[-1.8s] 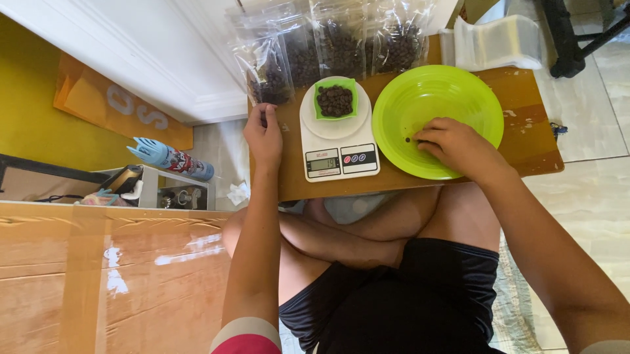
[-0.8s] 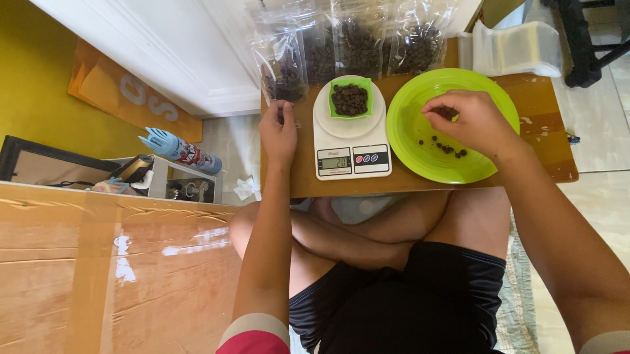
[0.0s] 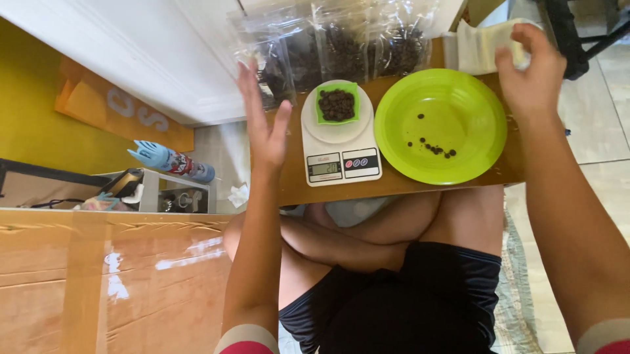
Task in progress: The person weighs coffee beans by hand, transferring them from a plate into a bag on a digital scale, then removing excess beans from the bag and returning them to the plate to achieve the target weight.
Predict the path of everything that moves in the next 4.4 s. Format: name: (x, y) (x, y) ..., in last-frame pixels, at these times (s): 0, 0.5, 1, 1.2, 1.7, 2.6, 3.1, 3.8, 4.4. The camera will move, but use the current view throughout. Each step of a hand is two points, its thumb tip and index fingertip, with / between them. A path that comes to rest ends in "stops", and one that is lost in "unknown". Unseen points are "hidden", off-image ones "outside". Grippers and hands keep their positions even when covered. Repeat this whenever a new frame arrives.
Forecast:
clear plastic zip bag: hidden hidden outside outside (403, 22) (409, 31) (432, 32) (453, 17) (437, 43)
left hand: (290, 103)/(255, 67) (351, 82)/(345, 53) (355, 81)/(358, 56) (383, 74)/(384, 42) (354, 54)/(357, 47) (381, 59)/(360, 44) (438, 73)/(420, 36) (433, 73)/(430, 43) (409, 67)/(421, 51)
right hand: (499, 53)/(515, 27) (471, 54)/(479, 49) (535, 7)/outside outside (459, 12)/(456, 6) (460, 27)/(467, 22) (445, 44)/(435, 38) (445, 43)/(441, 44) (444, 55)/(445, 46)

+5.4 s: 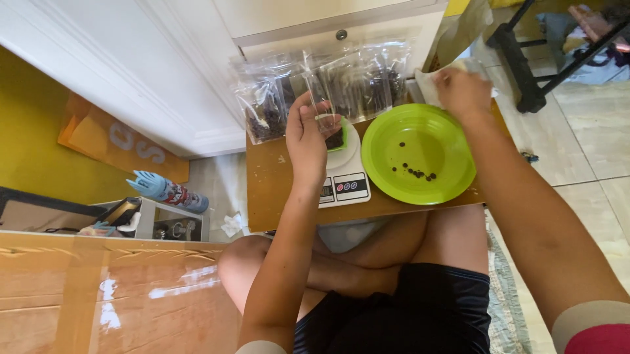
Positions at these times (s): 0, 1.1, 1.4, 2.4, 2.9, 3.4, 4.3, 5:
clear plastic zip bag: (323, 93) (375, 108) (367, 106) (374, 101) (378, 103) (365, 107) (407, 96) (418, 112)
left hand: (305, 107)/(312, 93) (378, 119)/(375, 111) (400, 121)/(392, 116) (405, 120)/(397, 115) (401, 118)/(398, 117) (404, 122)/(397, 132) (404, 137)/(394, 147) (419, 151)/(425, 62)
right hand: (438, 80)/(441, 79) (389, 118)/(386, 99) (388, 142)/(398, 104) (397, 141)/(400, 104) (411, 124)/(401, 106) (409, 124)/(403, 114) (417, 119)/(416, 116) (439, 110)/(436, 100)

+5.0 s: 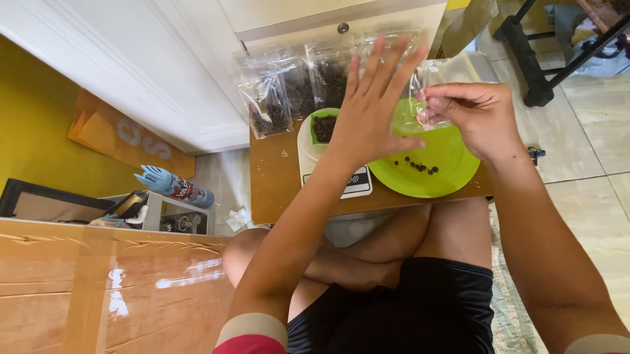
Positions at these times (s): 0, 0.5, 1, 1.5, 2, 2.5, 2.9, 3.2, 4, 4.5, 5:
small green cup of coffee beans: (324, 128) (324, 128) (324, 128) (324, 128) (324, 128) (324, 128) (324, 128) (324, 128) (324, 128) (322, 122) (351, 96)
clear plastic zip bag: (411, 106) (392, 117) (394, 120) (394, 125) (381, 130) (370, 135) (369, 137) (371, 138) (312, 109) (311, 129) (322, 134)
left hand: (414, 146)/(417, 56) (400, 134)/(421, 75) (390, 138)/(411, 81) (383, 151)/(395, 89) (415, 162)/(413, 86) (395, 157)/(390, 97) (391, 162)/(388, 103) (393, 159)/(388, 103) (341, 128)/(318, 71) (344, 135)/(316, 83) (353, 140)/(322, 93)
right hand: (432, 104)/(429, 94) (429, 123)/(413, 104) (411, 127)/(401, 109) (400, 139)/(395, 114) (400, 145)/(395, 124) (386, 148)/(387, 130) (391, 145)/(383, 132) (395, 141)/(377, 135) (374, 131)/(367, 100) (337, 151)/(334, 113) (360, 138)/(357, 78)

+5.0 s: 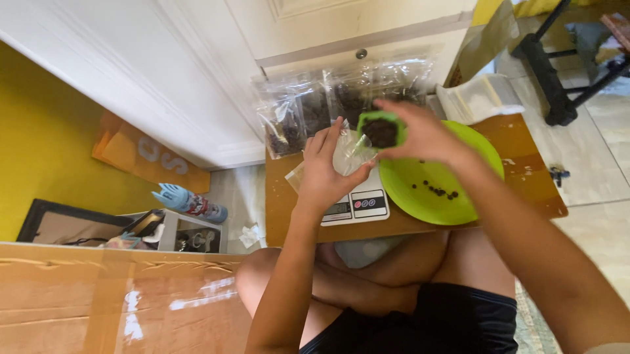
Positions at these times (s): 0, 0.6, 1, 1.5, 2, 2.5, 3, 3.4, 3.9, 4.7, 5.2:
small green cup of coffee beans: (381, 131) (484, 115) (502, 121) (505, 125) (509, 127) (506, 125) (505, 123) (502, 124) (498, 123) (505, 123) (506, 125)
clear plastic zip bag: (342, 157) (410, 154) (430, 153) (432, 156) (434, 157) (433, 157) (434, 155) (433, 156) (435, 156) stops
left hand: (373, 164)/(343, 117) (437, 166)/(409, 119) (451, 175)/(427, 124) (454, 175)/(430, 126) (454, 175)/(433, 125) (455, 174)/(434, 124) (453, 172)/(432, 123) (453, 173)/(432, 123) (455, 173)/(432, 124) stops
right hand: (379, 160)/(376, 101) (454, 159)/(450, 92) (477, 165)/(460, 107) (480, 169)/(462, 111) (482, 171)/(453, 118) (484, 169)/(452, 124) (484, 166)/(457, 110) (481, 167)/(456, 111) (480, 165)/(482, 143) (484, 164)/(456, 119) (493, 165)/(458, 109)

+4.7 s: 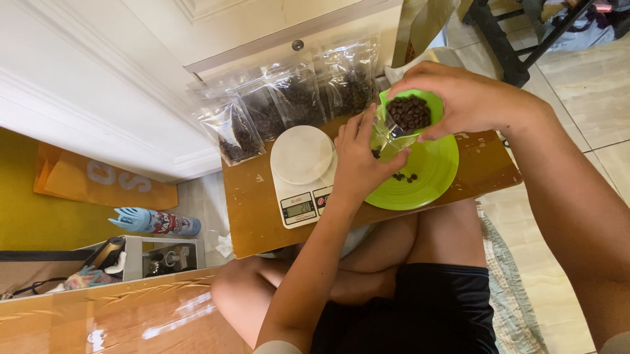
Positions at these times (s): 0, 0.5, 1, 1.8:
right hand: (429, 142)/(394, 99) (438, 141)/(396, 88) (437, 141)/(396, 87) (432, 141)/(432, 123)

